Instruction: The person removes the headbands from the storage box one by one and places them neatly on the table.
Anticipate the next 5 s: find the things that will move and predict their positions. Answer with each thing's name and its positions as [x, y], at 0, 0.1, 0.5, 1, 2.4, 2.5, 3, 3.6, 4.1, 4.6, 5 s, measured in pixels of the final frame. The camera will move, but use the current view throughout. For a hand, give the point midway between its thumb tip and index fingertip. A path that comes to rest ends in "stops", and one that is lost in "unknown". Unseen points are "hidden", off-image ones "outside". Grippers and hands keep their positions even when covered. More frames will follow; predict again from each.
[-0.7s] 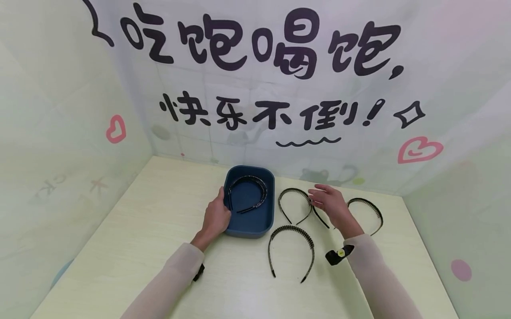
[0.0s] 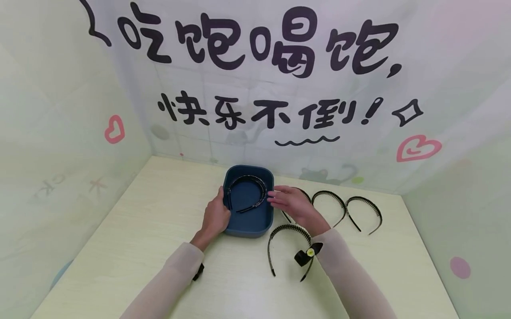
black toothed headband: [248, 192] [248, 192] [247, 193] [246, 190] [252, 192] [254, 191] [267, 198] [283, 208] [300, 216] [313, 226] [324, 235]
right hand: [267, 190] [263, 192] [252, 194] [252, 188] [264, 189] [265, 190] [278, 196] [294, 204] [310, 213] [323, 224] [332, 233]

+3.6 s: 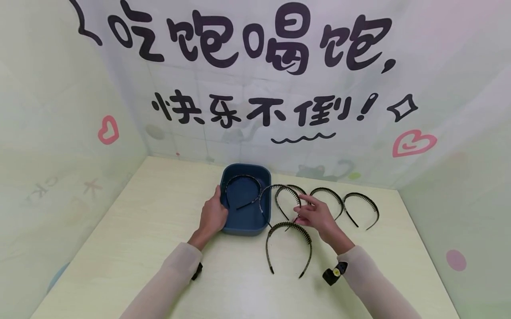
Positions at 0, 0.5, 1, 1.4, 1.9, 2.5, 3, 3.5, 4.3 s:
black toothed headband: [280, 206] [297, 213] [311, 224] [321, 232] [331, 242] [334, 247] stops
right hand: [291, 202] [307, 210] [321, 221] [329, 230] [340, 240] [344, 246] [346, 247] [340, 234] [298, 204]

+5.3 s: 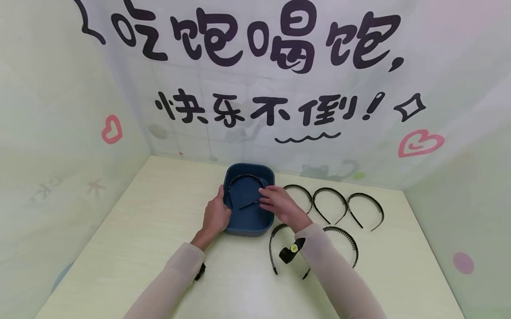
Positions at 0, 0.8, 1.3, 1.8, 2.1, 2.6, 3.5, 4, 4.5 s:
black toothed headband: [246, 191] [245, 189] [245, 190] [245, 190] [247, 185] [255, 187] [285, 201] [306, 211] [330, 221]
right hand: [256, 187] [249, 190] [250, 188] [249, 188] [253, 184] [265, 182] [294, 198] [316, 208] [338, 219]

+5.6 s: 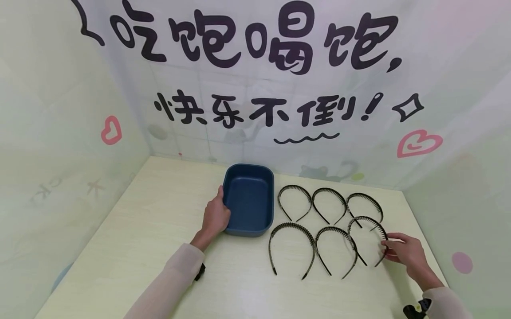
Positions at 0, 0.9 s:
black toothed headband: [368, 239] [381, 257]
right hand: [376, 239] [389, 258]

